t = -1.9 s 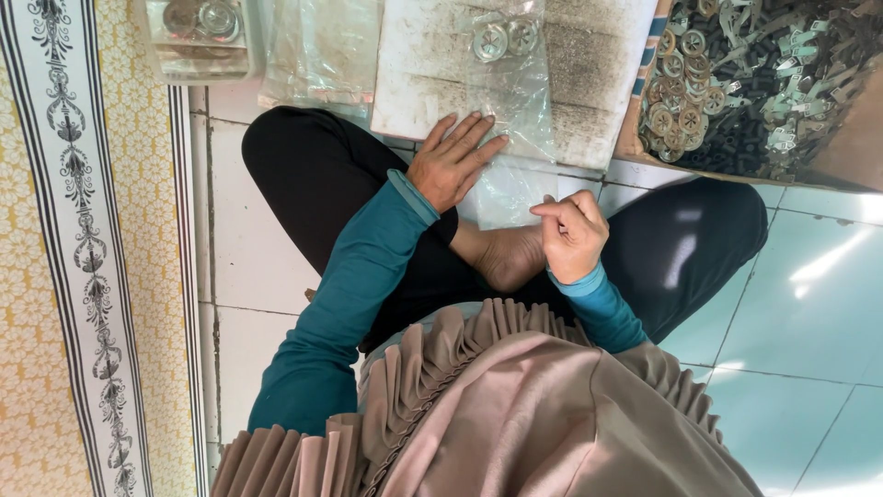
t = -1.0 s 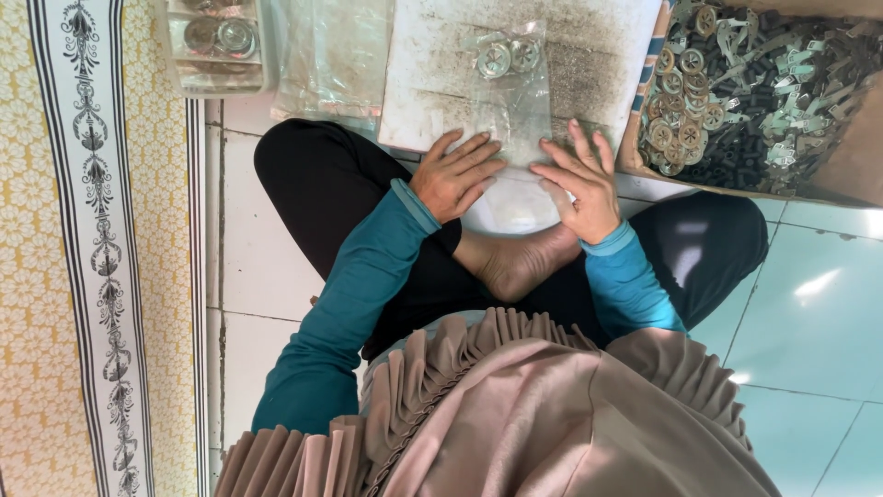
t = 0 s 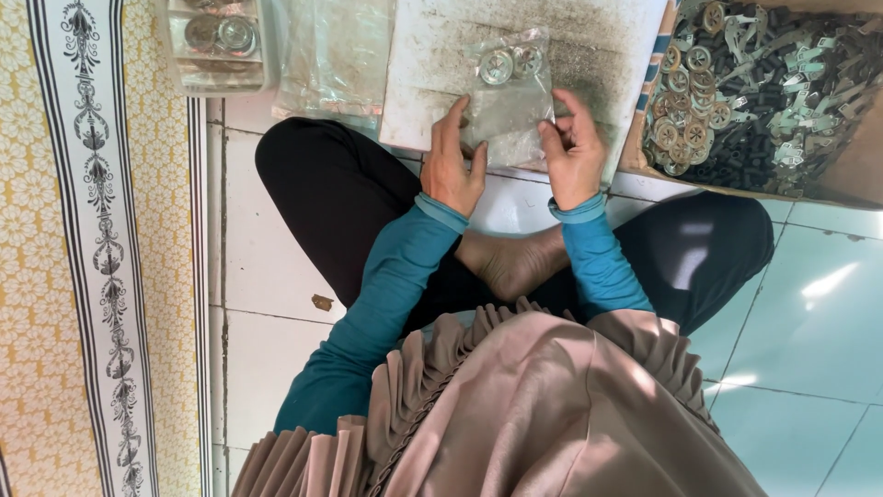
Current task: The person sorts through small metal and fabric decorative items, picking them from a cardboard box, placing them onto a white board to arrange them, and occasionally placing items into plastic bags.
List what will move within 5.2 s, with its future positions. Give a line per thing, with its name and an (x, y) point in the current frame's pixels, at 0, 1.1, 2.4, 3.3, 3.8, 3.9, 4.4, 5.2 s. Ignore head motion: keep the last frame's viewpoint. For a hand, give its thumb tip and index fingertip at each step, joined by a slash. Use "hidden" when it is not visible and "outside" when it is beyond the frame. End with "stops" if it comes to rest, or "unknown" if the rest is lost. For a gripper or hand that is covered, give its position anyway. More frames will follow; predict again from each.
clear plastic bag of metal ornaments: (510, 91) (510, 79) (515, 88) (512, 82) (514, 82) (515, 80) (515, 74) (509, 58)
left hand: (482, 144)/(464, 100) (526, 167)/(519, 109) (492, 154)/(500, 141) (501, 126)/(508, 98) (491, 128)/(504, 109) (490, 121)/(499, 103) (487, 73)/(480, 53) (538, 115)/(524, 60)
right hand: (543, 124)/(556, 94) (489, 152)/(519, 93) (534, 140)/(531, 130) (537, 114)/(534, 108) (536, 132)/(533, 104) (540, 116)/(538, 100) (532, 69)/(540, 63) (531, 48)/(541, 32)

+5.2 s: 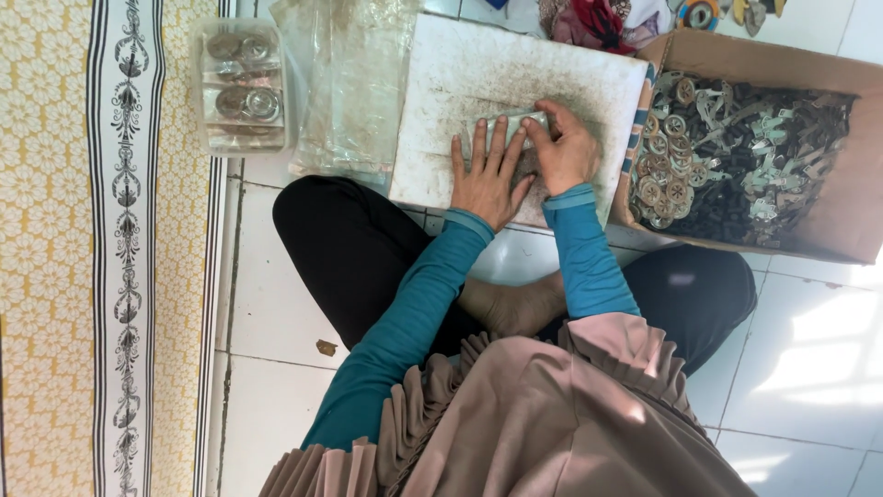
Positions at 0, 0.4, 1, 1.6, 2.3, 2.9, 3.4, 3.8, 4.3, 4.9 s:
clear plastic bag of metal ornaments: (508, 127) (516, 133) (515, 136) (515, 135) (517, 139) (518, 133) (515, 134) (508, 131) (514, 135) (521, 152)
strip of clear tape: hidden hidden hidden outside (525, 10) (527, 108) (519, 124) hidden hidden hidden
left hand: (535, 175)/(521, 129) (535, 178)/(527, 134) (533, 176)/(525, 131) (530, 177)/(525, 130) (532, 179)/(531, 134) (529, 175)/(528, 130) (530, 184)/(525, 141) (529, 185)/(525, 141) (531, 180)/(520, 135) (508, 177)/(503, 158)
right hand: (528, 120)/(536, 105) (553, 28)/(550, 17) outside outside outside (528, 102)/(533, 94) (514, 124)/(521, 123) (508, 116)/(541, 98) (531, 125)/(549, 111) (526, 158)/(538, 125)

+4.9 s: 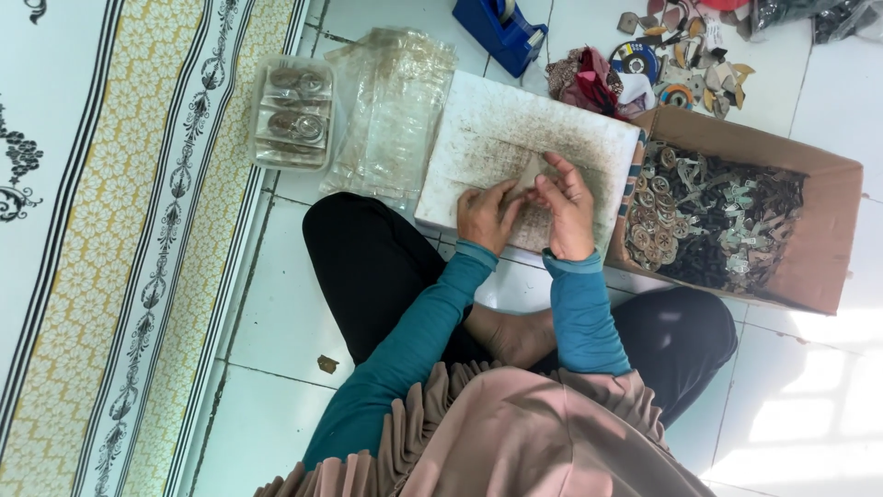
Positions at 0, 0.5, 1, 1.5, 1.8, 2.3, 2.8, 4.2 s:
clear plastic bag of metal ornaments: (530, 179) (476, 201) (358, 164) (297, 151) stops
red and pink cloth: (593, 81) (593, 81) (593, 81) (593, 81) (593, 81) (593, 81) (601, 83) (583, 280)
left hand: (517, 201)/(514, 184) (479, 190)/(471, 203) (352, 156)/(331, 162) (299, 161)/(270, 146) (419, 160)/(431, 142) (587, 158)/(606, 155) (589, 99)/(584, 80) (582, 262)/(593, 229)
right hand: (538, 177)/(549, 152) (483, 204)/(488, 179) (374, 160)/(366, 133) (364, 152)/(357, 136) (465, 160)/(460, 145) (677, 183)/(676, 168) (653, 167)/(643, 156) (583, 275)/(584, 233)

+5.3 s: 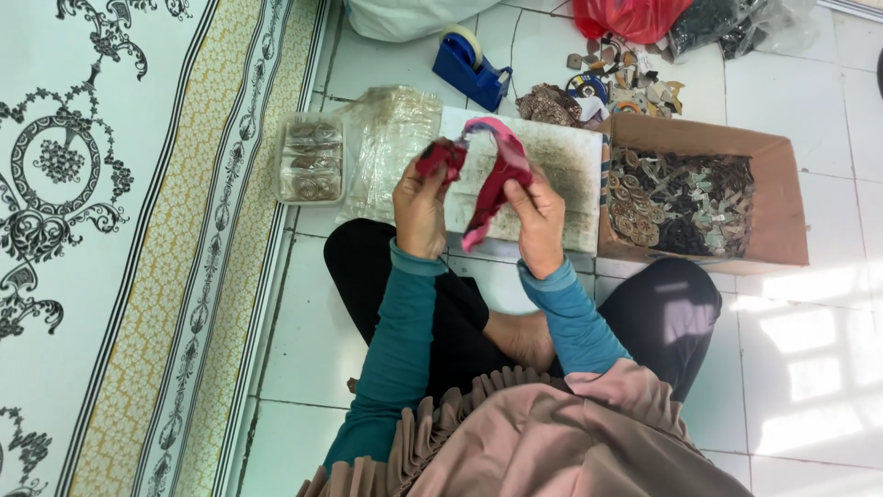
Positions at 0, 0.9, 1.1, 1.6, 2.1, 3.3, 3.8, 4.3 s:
red and pink cloth: (499, 155) (497, 149) (521, 156) (496, 176) (489, 150) hidden (600, 75) (622, 93)
left hand: (445, 160)/(440, 150) (484, 156)/(492, 125) (494, 155)/(514, 142) (474, 161)/(490, 131) (478, 154)/(497, 132) (595, 97)/(626, 78) (563, 83)/(591, 71) (628, 105)/(622, 102)
right hand: (509, 183)/(505, 164) (495, 193)/(500, 150) (516, 183)/(520, 138) (503, 200)/(516, 155) (481, 173)/(490, 142) (648, 89)/(644, 52) (624, 97)/(639, 71) (639, 133)/(653, 83)

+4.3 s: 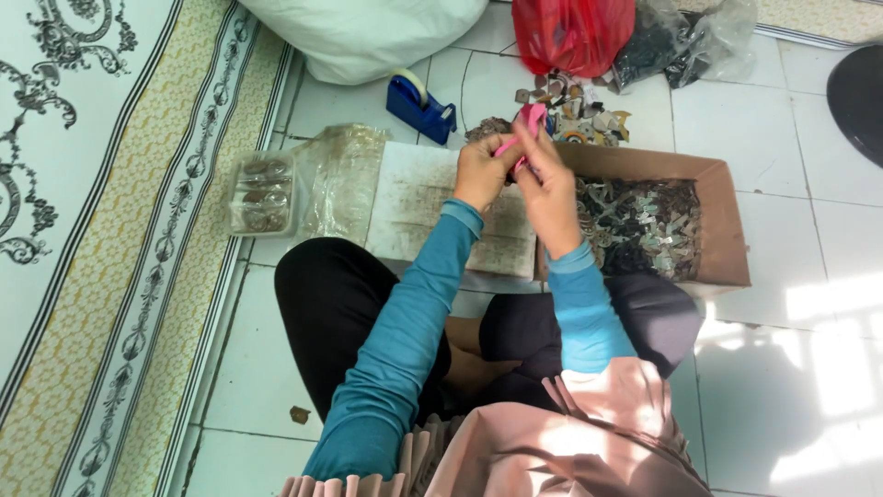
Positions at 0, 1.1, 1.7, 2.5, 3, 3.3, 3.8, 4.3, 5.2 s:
red and pink cloth: (527, 131) (519, 160) (502, 174) (492, 120) stops
round silver metal ornament: hidden hidden hidden hidden hidden (548, 190) (442, 192) (432, 203) (432, 197)
left hand: (525, 142)/(523, 140) (529, 170)/(530, 157) (514, 161)/(503, 160) (515, 190)/(517, 175) (550, 215)/(557, 191) (546, 190)/(548, 170) (437, 186)/(439, 186) (424, 203)/(427, 202) (549, 217)/(546, 221)
right hand: (519, 170)/(516, 122) (531, 150)/(521, 127) (514, 145)/(508, 133) (565, 211)/(567, 206) (572, 210)/(570, 206) (552, 185)/(554, 180) (449, 184)/(447, 181) (447, 197)/(445, 193) (570, 206)/(571, 202)

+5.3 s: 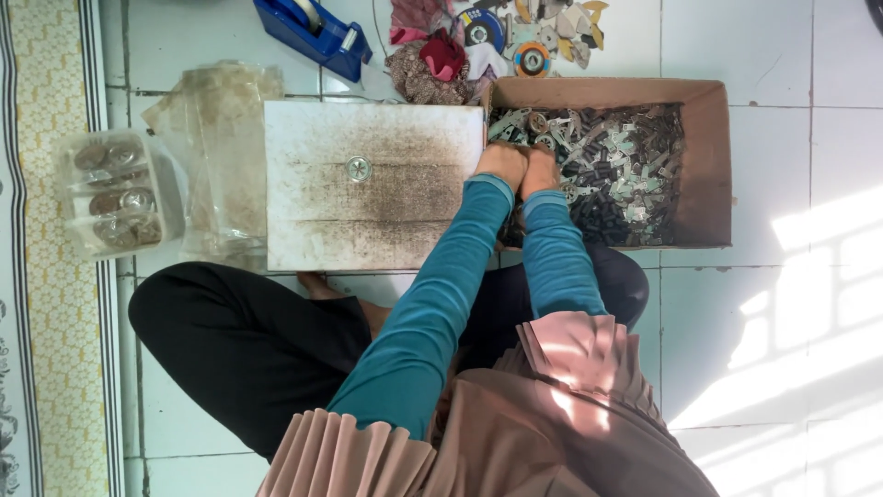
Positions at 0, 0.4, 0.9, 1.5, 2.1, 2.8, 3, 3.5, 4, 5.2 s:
round silver metal ornament: hidden (506, 128) (349, 218) (345, 206) stops
round silver metal ornament: hidden hidden hidden hidden hidden (534, 157) (493, 161) (389, 159) (376, 154) (354, 158)
left hand: (513, 165)/(511, 167) (504, 133)/(511, 116) (352, 216)/(347, 203) (352, 200)/(350, 183) (521, 199)/(523, 182) (521, 165)/(530, 153) (466, 156)/(482, 155) (365, 176)/(359, 156) (350, 173)/(348, 159) (516, 197)/(522, 170)
right hand: (533, 147)/(534, 141) (512, 127)/(515, 121) (362, 213)/(361, 201) (378, 194)/(381, 183) (549, 187)/(548, 177) (538, 167)/(538, 159) (501, 176)/(495, 165) (384, 179)/(382, 157) (373, 159)/(373, 147) (544, 183)/(539, 176)

